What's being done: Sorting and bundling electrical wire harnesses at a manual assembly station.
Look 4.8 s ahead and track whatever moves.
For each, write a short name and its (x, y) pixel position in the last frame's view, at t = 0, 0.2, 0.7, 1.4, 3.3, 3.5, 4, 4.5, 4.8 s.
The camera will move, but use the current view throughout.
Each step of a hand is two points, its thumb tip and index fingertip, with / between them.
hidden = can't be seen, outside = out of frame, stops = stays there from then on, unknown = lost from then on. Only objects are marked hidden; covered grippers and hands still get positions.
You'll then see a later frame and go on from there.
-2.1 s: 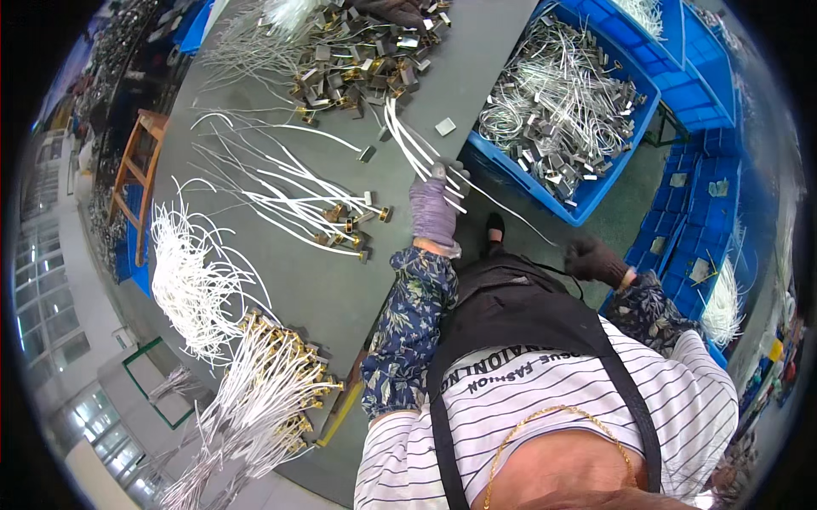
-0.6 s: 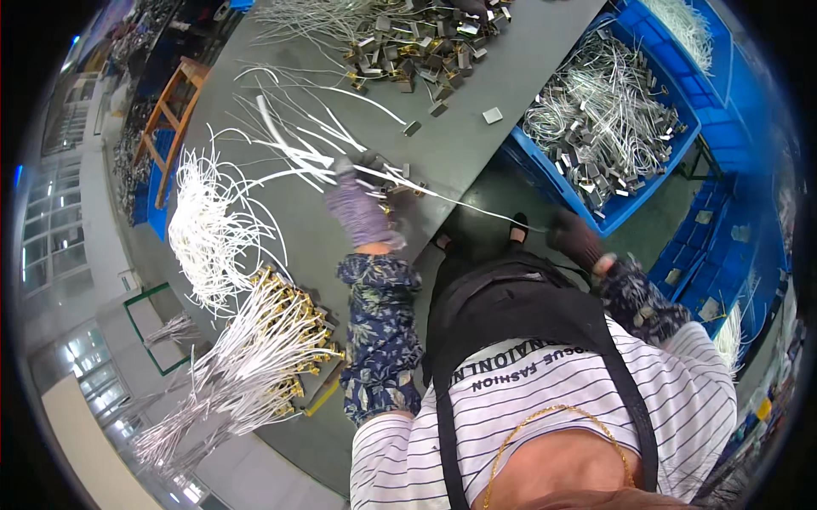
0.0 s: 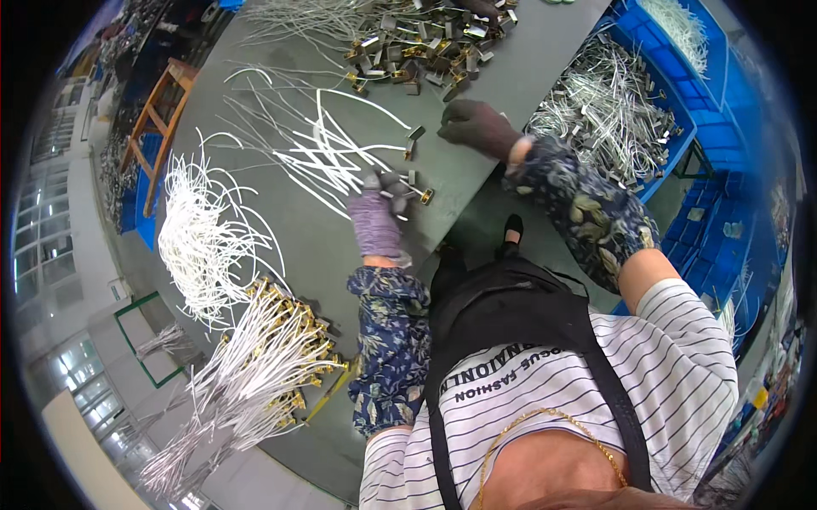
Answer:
handful of white insulating sleeves: (338, 150) (424, 138) (337, 113) (324, 114) (397, 233) (316, 227) (310, 210) (293, 209) (299, 252)
thin wire with carbon brush: hidden (458, 149) (507, 223) (501, 223) (456, 271) (446, 259) hidden hidden hidden
thin wire with carbon brush: hidden hidden hidden hidden hidden (492, 206) (437, 209) (449, 204) (455, 201)
left hand: (371, 174)/(386, 173) (451, 164)/(461, 159) (376, 120)/(390, 121) (371, 127)/(381, 128) (418, 228)/(431, 230) (371, 199)/(382, 200) (370, 191)/(386, 185) (317, 213)/(325, 218) (333, 258)/(334, 254)
right hand: (445, 132)/(448, 122) (496, 198)/(494, 193) (599, 283)/(598, 286) (602, 277)/(603, 279) (599, 254)/(599, 250) (570, 247)/(570, 244) (481, 230)/(473, 225) (471, 211)/(472, 194) (512, 254)/(515, 250)

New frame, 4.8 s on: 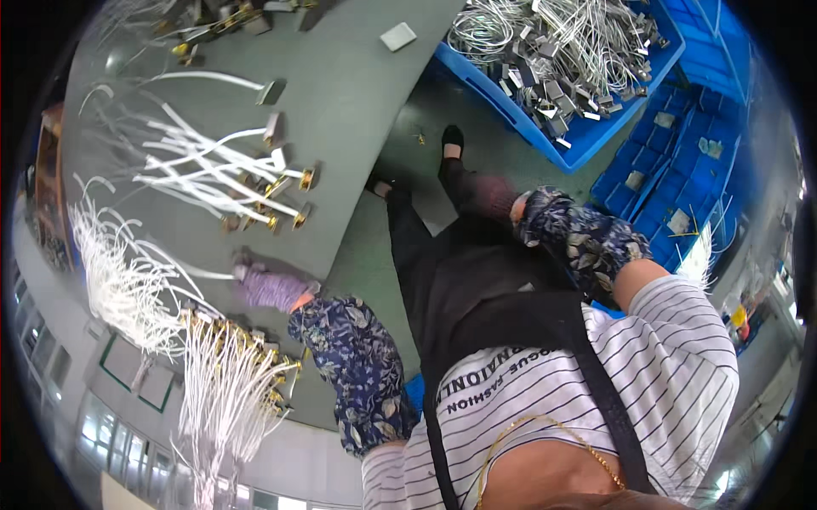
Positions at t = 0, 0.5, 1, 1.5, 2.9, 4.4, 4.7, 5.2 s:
handful of white insulating sleeves: (204, 273) (200, 264) (196, 255) (192, 244) (177, 262) (83, 227) (258, 201) hidden
thin wire with carbon brush: (375, 132) (386, 122) (383, 139) (510, 220) hidden hidden hidden hidden
thin wire with carbon brush: hidden hidden hidden hidden hidden (366, 203) (334, 187) (199, 191)
left hand: (241, 264)/(242, 255) (225, 286)/(219, 269) (238, 292)/(223, 276) (234, 262)/(230, 248) (209, 268)/(221, 253) (121, 207)/(133, 186) (201, 186)/(230, 171) (158, 181)/(163, 180)
right hand: (454, 191)/(458, 183) (426, 160)/(431, 158) (446, 146)/(449, 145) (537, 253)/(541, 255) (267, 15)/outside (527, 216)/(529, 215) (482, 205)/(485, 204) (274, 224)/(265, 186)

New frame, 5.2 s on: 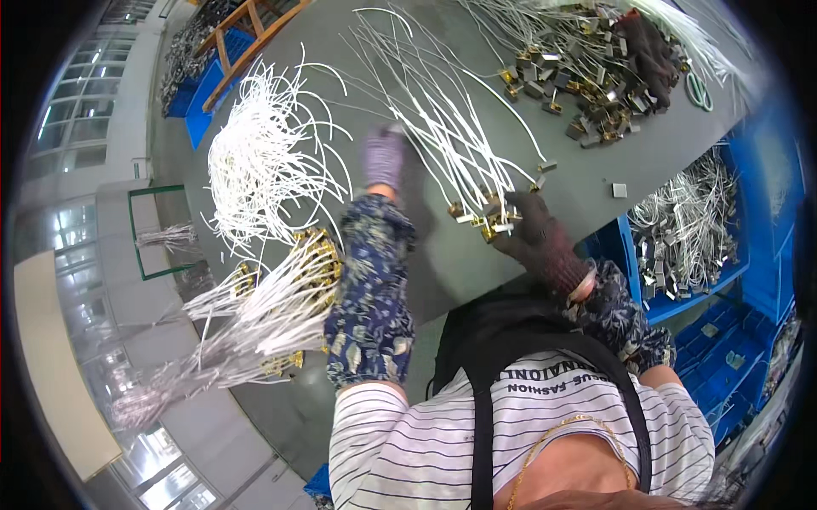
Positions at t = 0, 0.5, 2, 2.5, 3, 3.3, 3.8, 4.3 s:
thin wire with carbon brush: hidden hidden (585, 248) (546, 208) hidden hidden hidden hidden
thin wire with carbon brush: hidden hidden hidden hidden hidden (600, 161) (593, 264) (582, 254)
white insulating sleeve: hidden (353, 119) (489, 75) (553, 214) hidden hidden hidden hidden
white insulating sleeve: hidden hidden (363, 138) (363, 138) (363, 138) (403, 120) (563, 165) (461, 64)
left hand: (401, 128)/(396, 131) (364, 145)/(362, 150) (533, 122)/(537, 128) (522, 161)/(524, 168) (393, 146)/(374, 155) (429, 157)/(432, 153) (589, 202)/(593, 204) (528, 105)/(527, 105)
right hand: (504, 236)/(511, 210) (536, 129)/(545, 108) (623, 342)/(621, 347) (587, 262)/(584, 247) (565, 144)/(576, 130) (583, 202)/(592, 183) (605, 343)/(611, 335) (614, 364)/(615, 353)

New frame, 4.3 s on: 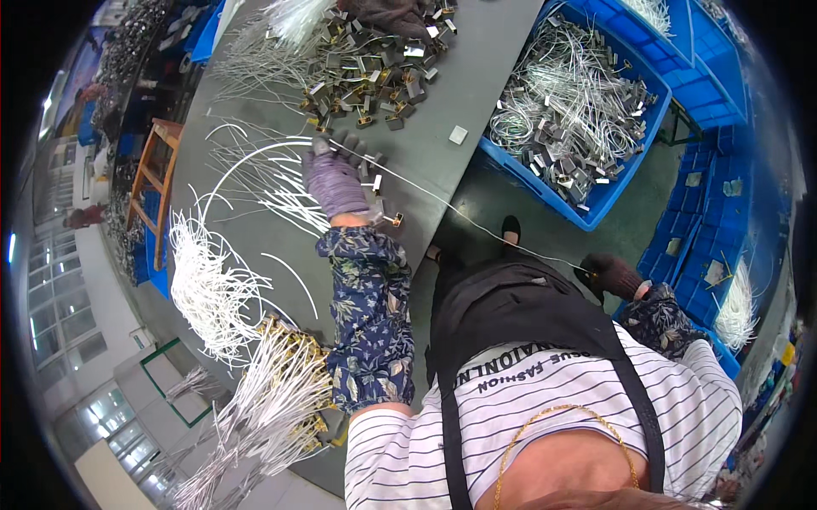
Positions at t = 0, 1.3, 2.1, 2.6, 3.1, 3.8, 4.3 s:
thin wire with carbon brush: (460, 213) (466, 238) hidden hidden hidden hidden hidden
thin wire with carbon brush: hidden hidden hidden (412, 150) (502, 197) (469, 267) (470, 258)
white insulating sleeve: (255, 153) (357, 147) hidden hidden hidden hidden hidden
white insulating sleeve: (297, 278) (297, 278) (282, 262) (335, 211) (420, 141) (318, 141) (303, 173)
left hand: (318, 140)/(324, 137) (399, 180)/(415, 175) (308, 276)/(301, 281) (355, 233)/(359, 228) (449, 168)/(458, 169) (338, 181)/(350, 173) (333, 203)/(341, 191)
right hand: (590, 282)/(585, 270) (598, 288)/(585, 275) (400, 161)/(383, 130) (439, 199)/(441, 192) (558, 278)/(555, 270) (602, 298)/(603, 295) (594, 282)/(596, 279)

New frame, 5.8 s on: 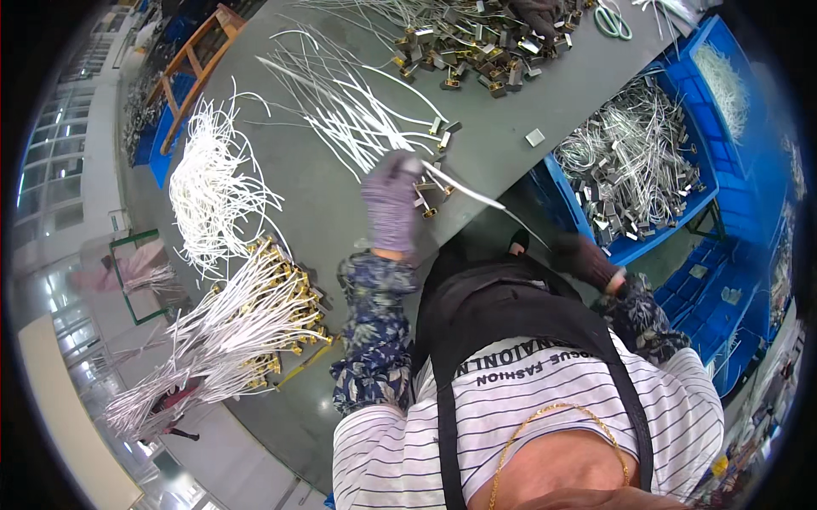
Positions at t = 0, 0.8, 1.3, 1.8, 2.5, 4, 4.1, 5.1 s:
thin wire with carbon brush: hidden hidden hidden (478, 100) (487, 140) (507, 242) (506, 242) (448, 194)
white insulating sleeve: hidden hidden (280, 166) (281, 156) hidden (299, 116) (298, 116) (459, 197)
left hand: (420, 161)/(422, 168) (295, 168)/(292, 172) (282, 172)/(286, 177) (310, 164)/(306, 173) (468, 173)/(469, 161) (363, 121)/(371, 117) (360, 120)/(367, 117) (423, 171)/(426, 180)
right hand: (552, 262)/(549, 249) (452, 100)/(455, 80) (464, 89)/(470, 91) (483, 141)/(491, 145) (503, 214)/(506, 204) (585, 306)/(585, 308) (585, 305)/(585, 307) (498, 227)/(493, 196)

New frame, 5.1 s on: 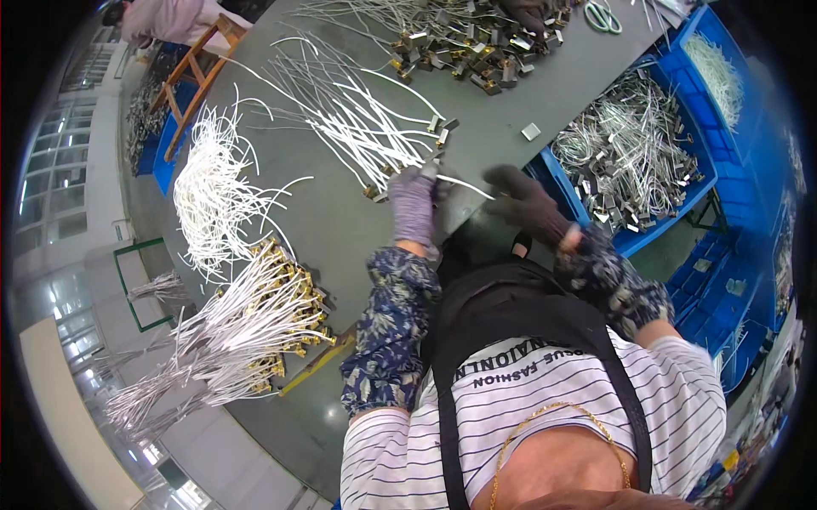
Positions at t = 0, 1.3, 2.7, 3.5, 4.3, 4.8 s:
bundle of white-sleeved wires with brass terminals: (364, 134) hidden (323, 151) (298, 155) (278, 119) (263, 109)
left hand: (422, 157)/(425, 167) (445, 115)/(445, 117) (346, 144)/(352, 152) (309, 77)/(235, 44) (259, 48)/(259, 36) (244, 52)/(247, 50)
right hand: (497, 210)/(491, 182) (380, 137)/(402, 128) (375, 208)/(372, 202) (289, 136)/(279, 113) (347, 72)/(334, 52) (447, 146)/(436, 117)

